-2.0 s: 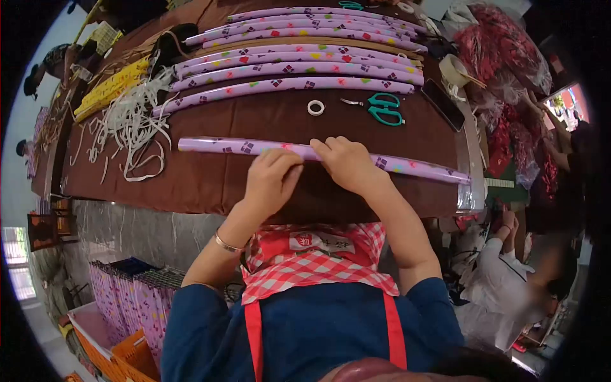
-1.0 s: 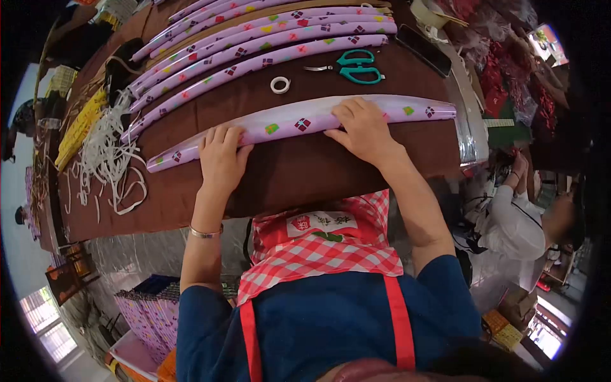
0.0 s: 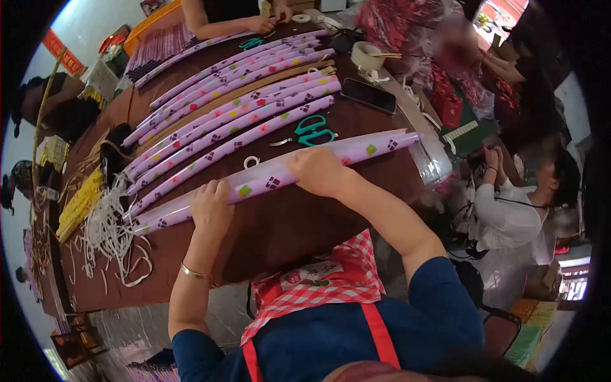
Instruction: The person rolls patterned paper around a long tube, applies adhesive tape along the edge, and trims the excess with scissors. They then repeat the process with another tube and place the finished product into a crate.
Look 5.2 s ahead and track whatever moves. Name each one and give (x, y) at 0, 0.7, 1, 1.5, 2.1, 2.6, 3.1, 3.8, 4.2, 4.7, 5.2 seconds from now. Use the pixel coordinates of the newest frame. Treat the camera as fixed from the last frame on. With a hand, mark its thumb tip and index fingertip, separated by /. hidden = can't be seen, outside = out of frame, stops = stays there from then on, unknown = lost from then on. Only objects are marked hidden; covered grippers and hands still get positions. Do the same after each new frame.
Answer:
purple patterned wrapping paper roll: (270, 179) (279, 189) (285, 202) (282, 212) (252, 223) (252, 223) (275, 218) (278, 218) (276, 215) (264, 222) (260, 217)
left hand: (228, 200)/(226, 189) (252, 217)/(235, 205) (245, 231)/(235, 222) (245, 236)/(237, 225) (209, 234)/(199, 227) (177, 245)/(163, 236) (174, 245)/(164, 234) (334, 207)/(327, 188) (220, 251)/(207, 229) (198, 230)/(194, 221) (248, 165)/(247, 159)
right hand: (300, 175)/(297, 169) (285, 205)/(295, 184) (288, 219)/(300, 200) (297, 217)/(306, 199) (299, 214)/(299, 190) (309, 206)/(308, 184) (382, 166)/(381, 154) (380, 166)/(381, 153) (383, 165)/(382, 153) (367, 169)/(369, 157) (365, 171)/(368, 157)

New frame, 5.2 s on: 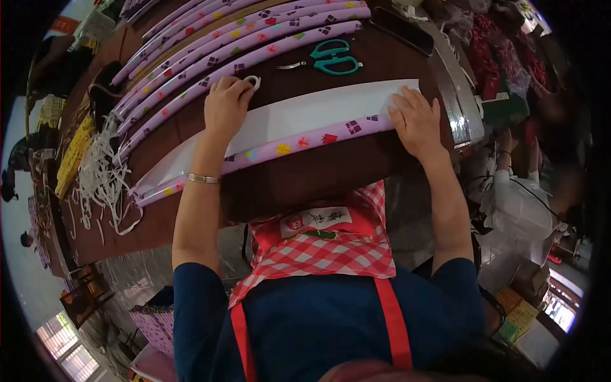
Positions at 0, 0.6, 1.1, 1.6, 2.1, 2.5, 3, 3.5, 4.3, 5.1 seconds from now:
purple patterned wrapping paper roll: (262, 152) (266, 154) (322, 126) (333, 113) (325, 126) (323, 132) (329, 136) (339, 137) stops
small white tape roll: (251, 84) (390, 97) (393, 93) (395, 91) (380, 95) (371, 88) (369, 90) (365, 93) (363, 94) hidden
left hand: (250, 91)/(249, 84) (387, 101)/(391, 103) (392, 94)/(395, 96) (390, 99)/(394, 96) (391, 100)/(382, 100) (378, 89)/(373, 92) (379, 92)/(371, 93) (373, 91)/(367, 93) (368, 92)/(360, 93) (365, 93)/(358, 92)
right hand: (391, 112)/(396, 97) (386, 125)/(394, 110) (409, 96)/(409, 82) (409, 95)/(410, 87) (412, 100)/(415, 97) (417, 96)/(419, 95) stops

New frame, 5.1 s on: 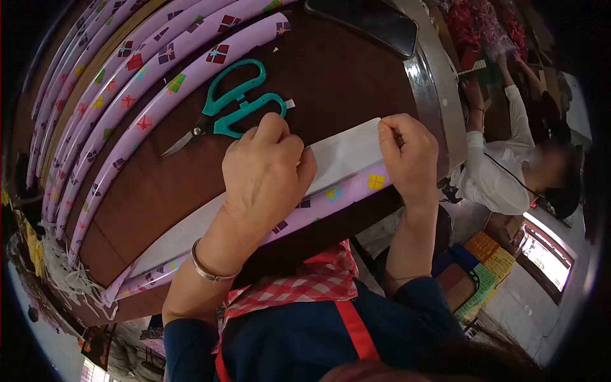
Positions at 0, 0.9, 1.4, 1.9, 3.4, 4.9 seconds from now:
purple patterned wrapping paper roll: (273, 229) (275, 230) (275, 229) (272, 232) (205, 255) (209, 256)
left hand: (301, 153)/(290, 158) (303, 154)/(291, 158) (303, 153)/(292, 157) (304, 155)/(290, 159) (151, 246)/(150, 248) (156, 231)/(148, 243)
right hand: (384, 127)/(386, 127) (384, 125)/(387, 127) (388, 127)/(396, 120) (326, 180)/(326, 160) stops

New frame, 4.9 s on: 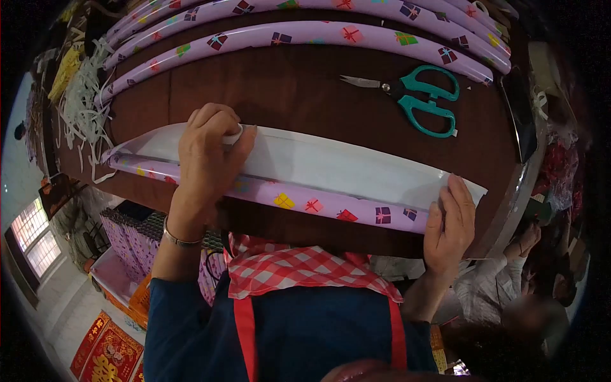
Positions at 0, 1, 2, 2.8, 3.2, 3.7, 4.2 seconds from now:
purple patterned wrapping paper roll: (275, 193) (263, 188) (316, 198) (305, 188) stops
small white tape roll: (232, 135) (232, 129) (317, 158) (159, 159) (146, 156) (138, 148) (135, 147)
left hand: (248, 132)/(232, 137) (241, 141)/(227, 135) (320, 173)/(311, 159) (175, 168)/(166, 163) (152, 163)/(147, 156) (145, 154)/(144, 152) (143, 149)/(142, 147)
right hand: (435, 206)/(443, 189) (335, 217)/(349, 191) (338, 219)/(350, 181) stops

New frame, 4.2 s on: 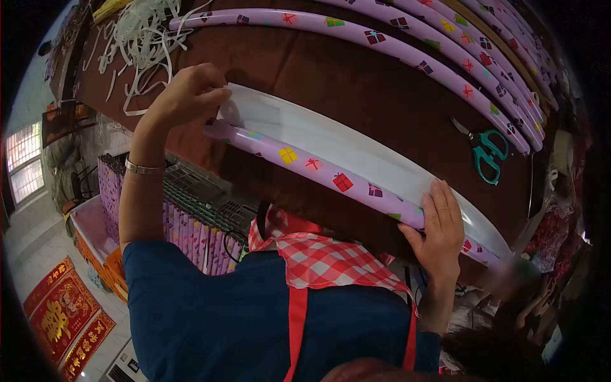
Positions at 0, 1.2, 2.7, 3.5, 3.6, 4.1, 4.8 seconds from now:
purple patterned wrapping paper roll: (382, 194) (384, 194) (370, 160) (374, 166) (373, 168) (364, 165) (354, 159)
small white tape roll: (214, 89) hidden (207, 84) (206, 80) (205, 80) (203, 81) (199, 87)
teal-handled scissors: (483, 149) (483, 149) (483, 149) (483, 149) (483, 149) (484, 149) (388, 40)
left hand: (225, 94)/(219, 92) (232, 92)/(221, 91) (213, 95)/(206, 82) (218, 79)/(200, 78) (218, 81)/(199, 80) (212, 81)/(204, 83) (205, 91)/(206, 85)
right hand: (404, 226)/(426, 195) (404, 227)/(427, 195) (271, 142)/(258, 109) (276, 147)/(262, 117) (282, 153)/(268, 121) (493, 173)/(498, 147) (406, 57)/(378, 9)

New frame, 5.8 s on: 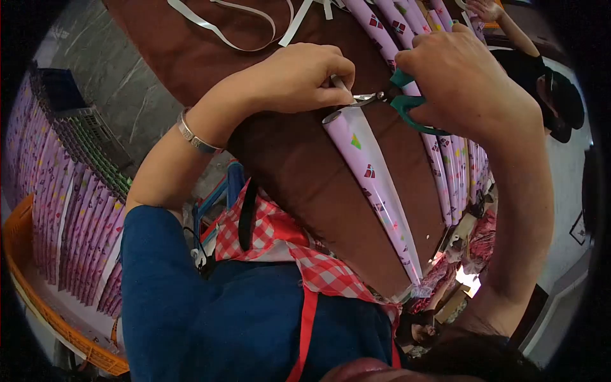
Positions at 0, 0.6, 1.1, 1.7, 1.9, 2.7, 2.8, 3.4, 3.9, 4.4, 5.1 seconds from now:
purple patterned wrapping paper roll: (386, 207) (388, 206) (388, 206) (385, 212) (385, 212) (385, 212) (385, 212) (385, 212) (390, 226) (389, 226) (369, 214)
small white tape roll: (337, 83) (342, 84) (343, 83) (338, 73) (337, 64) (377, 69) (375, 70) (375, 71) (386, 81) stops
teal-handled scissors: (401, 97) (399, 101) (398, 101) (396, 87) (386, 96) (446, 190) (448, 187) (453, 195) (436, 212) stops
left hand: (348, 101)/(340, 88) (349, 100)/(343, 87) (350, 99)/(343, 86) (348, 86)/(343, 75) (344, 73)/(340, 61) (375, 80)/(378, 68) (373, 81)/(375, 68) (373, 64)/(369, 57) (392, 233)/(406, 230) (380, 228)/(396, 228) (348, 195)/(370, 192)
right hand: (427, 111)/(418, 82) (421, 112)/(412, 81) (420, 111)/(415, 85) (415, 94)/(409, 68) (401, 112)/(406, 87) (442, 203)/(451, 203) (445, 199)/(454, 199) (453, 201)/(456, 207) (437, 228)/(445, 227) (408, 275)/(415, 275) (383, 258)/(398, 257)

